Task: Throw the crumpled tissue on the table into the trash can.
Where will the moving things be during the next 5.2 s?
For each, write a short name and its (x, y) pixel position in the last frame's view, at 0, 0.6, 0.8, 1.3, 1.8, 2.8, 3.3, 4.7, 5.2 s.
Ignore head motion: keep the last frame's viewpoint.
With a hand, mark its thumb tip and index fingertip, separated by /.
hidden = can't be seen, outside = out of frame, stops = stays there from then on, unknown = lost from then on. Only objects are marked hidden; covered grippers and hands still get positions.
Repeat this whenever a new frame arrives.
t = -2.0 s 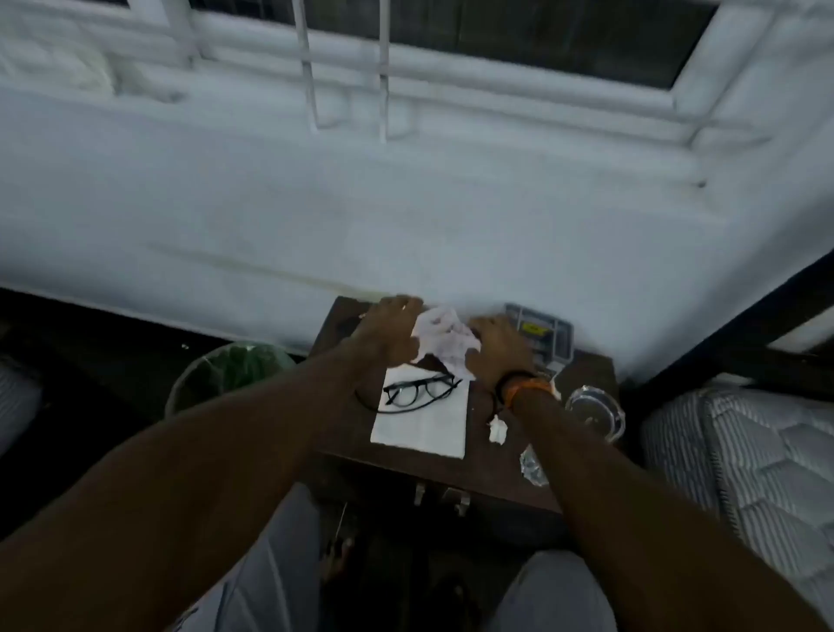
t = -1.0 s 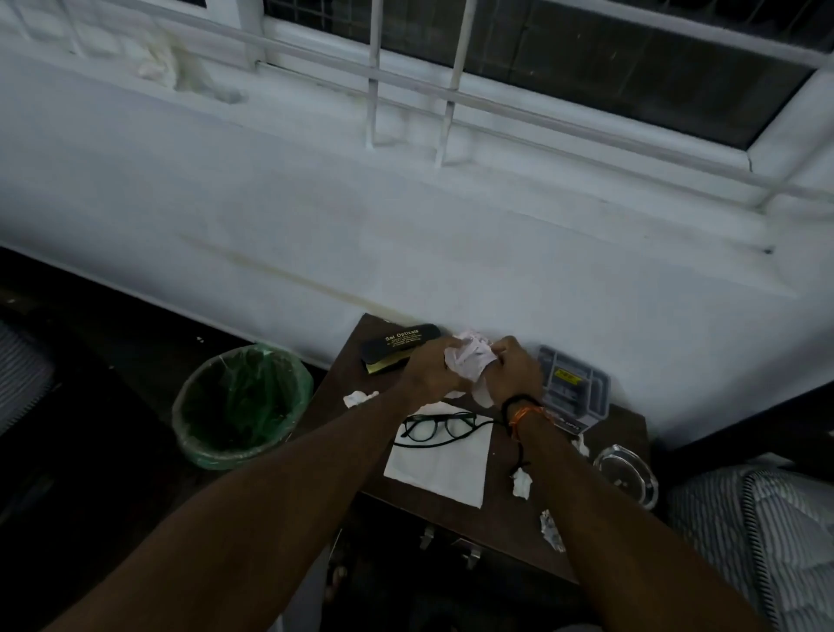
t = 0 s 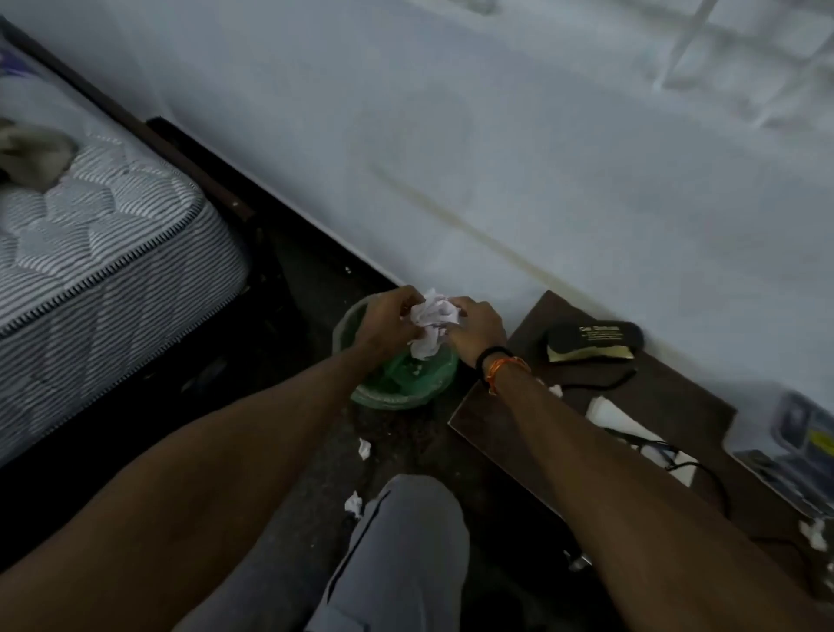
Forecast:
large crumpled tissue: (434, 319) (413, 356) (398, 368) stops
small tissue scrap: (555, 391) (555, 391) (555, 391) (555, 391) (545, 398) (694, 473) hidden hidden (658, 388)
small tissue scrap: (814, 533) (814, 533) (814, 533) (814, 533) (814, 533) (814, 533) (814, 533) (831, 543) (749, 420)
left hand: (421, 335)/(416, 315) (396, 352)/(394, 325) (415, 341)/(415, 328) (538, 400)/(548, 373) (549, 402)/(547, 398) (683, 466)/(725, 475) (731, 485)/(733, 477) (702, 436)/(707, 431) (678, 386)/(683, 386)
right hand: (447, 327)/(448, 305) (419, 346)/(429, 331) (448, 342)/(449, 319) (650, 406)/(630, 394) (743, 526)/(749, 522) (724, 579)/(730, 555) (763, 533)/(773, 532) outside (771, 436)/(768, 425)

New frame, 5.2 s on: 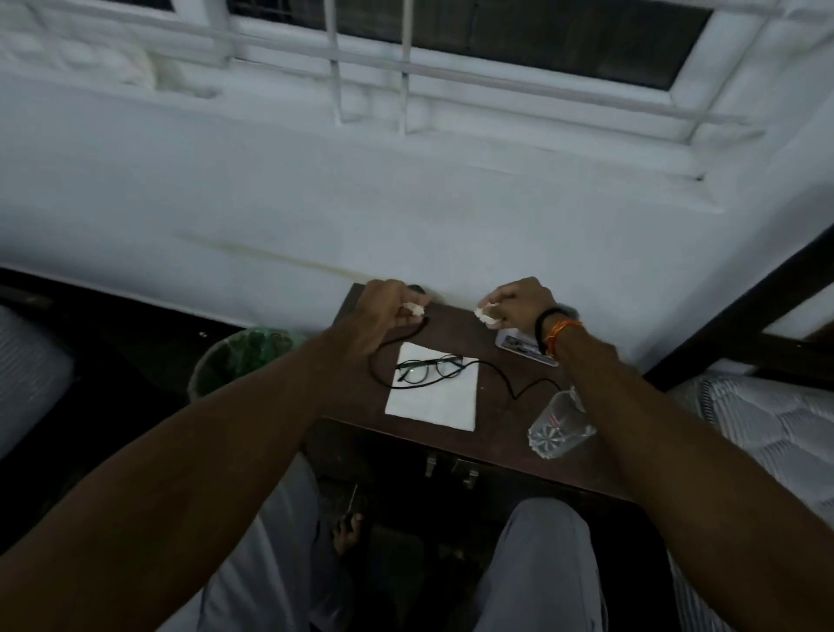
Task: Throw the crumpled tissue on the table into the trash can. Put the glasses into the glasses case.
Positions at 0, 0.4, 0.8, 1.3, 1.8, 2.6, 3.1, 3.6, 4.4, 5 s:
small tissue scrap: (413, 310) (325, 318) (256, 327) hidden hidden hidden hidden hidden hidden hidden
small tissue scrap: (486, 315) (360, 317) (274, 329) hidden hidden hidden hidden hidden hidden hidden
small tissue wad: hidden hidden (265, 472) (265, 472) (265, 472) (271, 478) (268, 481) (224, 437) hidden hidden
small tissue wad: hidden hidden (265, 524) (265, 524) (265, 524) (279, 531) (269, 516) (202, 453) hidden hidden
left hand: (418, 303)/(427, 303) (317, 322)/(325, 316) (254, 337)/(248, 333) (238, 372)/(248, 364) (212, 460)/(217, 460) (273, 537)/(279, 517) (268, 514)/(266, 514) (210, 445)/(217, 455) (259, 383)/(256, 369) (313, 344)/(321, 344)
right hand: (486, 316)/(486, 311) (351, 312)/(351, 310) (273, 328)/(268, 325) (272, 351)/(266, 348) (244, 404)/(236, 410) (282, 483)/(265, 477) (272, 477)/(272, 481) (227, 437)/(223, 441) (271, 360)/(270, 362) (342, 326)/(335, 324)

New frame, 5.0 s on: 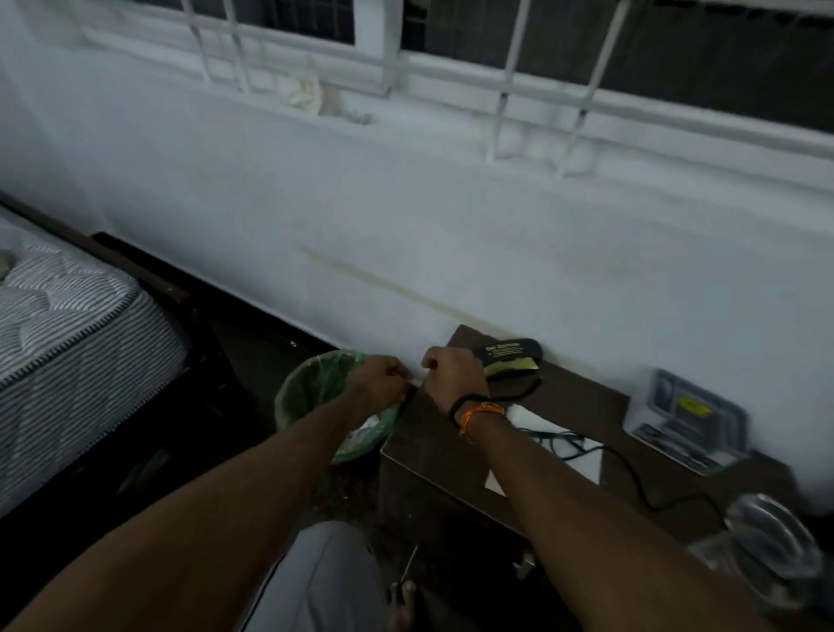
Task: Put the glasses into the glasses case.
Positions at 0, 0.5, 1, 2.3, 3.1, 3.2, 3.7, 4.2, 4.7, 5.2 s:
black-framed glasses: (553, 442) (553, 442) (553, 442) (531, 358) (512, 365) (513, 363) (514, 360) (516, 363) (507, 370) (519, 372)
left hand: (398, 387)/(406, 388) (510, 389)/(525, 410) (509, 416)/(510, 423) (490, 373)/(473, 344) (486, 384)/(472, 332) (487, 384)/(471, 334) (485, 387)/(466, 348) (484, 386)/(476, 344) stops
right hand: (435, 372)/(426, 368) (596, 424)/(588, 425) (592, 445)/(571, 436) (539, 365)/(536, 357) (523, 373)/(516, 367) (525, 371)/(520, 367) (522, 364)/(518, 359) (525, 369)/(522, 365) (514, 375)/(511, 368) (566, 356)/(560, 345)

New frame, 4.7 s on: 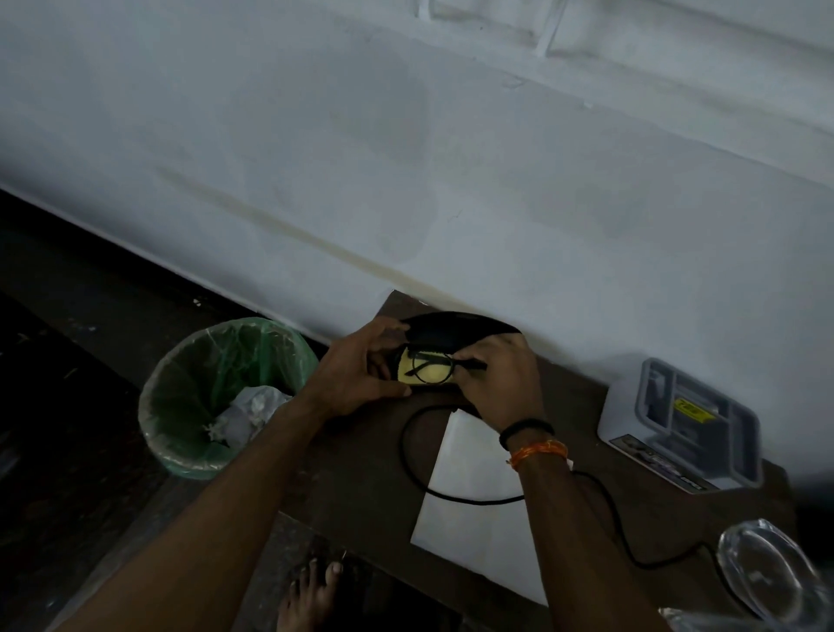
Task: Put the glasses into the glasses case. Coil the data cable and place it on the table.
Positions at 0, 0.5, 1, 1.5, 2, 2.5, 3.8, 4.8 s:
black-framed glasses: (447, 365) (464, 372) (464, 372) hidden hidden hidden hidden hidden
black glasses case: (450, 347) (462, 355) (475, 358) (478, 368) (489, 372) (532, 393) stops
black data cable: (495, 503) (495, 503) (495, 503) (495, 503) (495, 503) (514, 502) (585, 311) (581, 331)
left hand: (412, 394)/(412, 327) (411, 388)/(408, 329) (427, 367)/(425, 318) (422, 364)/(418, 330) (421, 343)/(408, 318) (489, 410)/(495, 411) (530, 312)/(543, 329) (579, 428)/(596, 424)
right hand: (459, 367)/(455, 357) (530, 345)/(522, 330) (511, 366)/(514, 351) (494, 381)/(511, 353) (523, 379)/(530, 360) (508, 507)/(498, 472) (619, 388)/(635, 350) (587, 379)/(601, 334)

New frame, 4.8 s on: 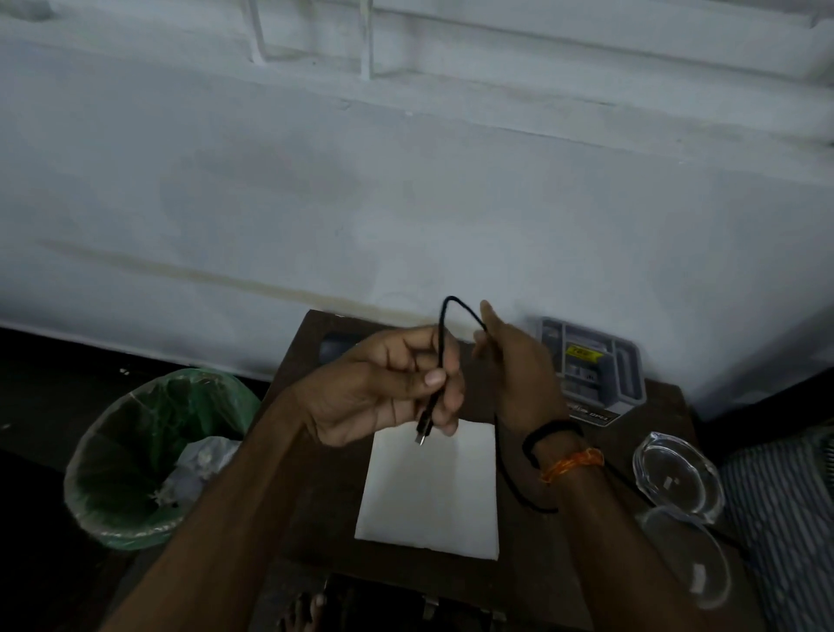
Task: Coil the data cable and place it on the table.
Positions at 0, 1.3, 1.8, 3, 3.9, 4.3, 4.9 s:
black data cable: (453, 302) (445, 330) (436, 338) (446, 346) (408, 315) (424, 319) (435, 335)
left hand: (448, 381)/(458, 373) (436, 345)/(462, 316) (434, 322)/(457, 356) (439, 345)/(448, 368) (417, 306)/(430, 298) (429, 319)/(447, 331) (422, 311)/(443, 338)
right hand: (476, 344)/(482, 303) (478, 363)/(454, 355) (483, 324)/(461, 313) (478, 348)/(446, 340) (437, 355)/(443, 378) (449, 333)/(442, 347) (462, 332)/(460, 350)

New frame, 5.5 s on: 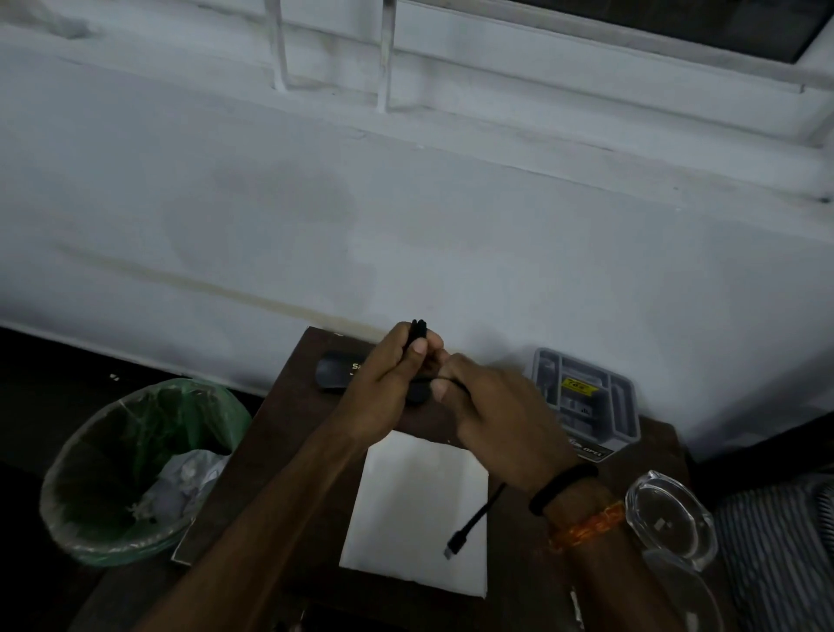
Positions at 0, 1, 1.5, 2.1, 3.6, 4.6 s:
black data cable: (418, 347) (433, 367) (427, 361) (444, 382) (454, 415) (462, 406)
left hand: (423, 341)/(440, 352) (424, 337)/(438, 367) (432, 347)/(445, 366) (449, 352)/(456, 393) (460, 402)/(470, 410) (455, 379)/(484, 367)
right hand: (437, 382)/(441, 394) (466, 369)/(455, 388) (424, 429)/(416, 422) (455, 400)/(439, 390) (467, 379)/(446, 371) (514, 381)/(485, 371)

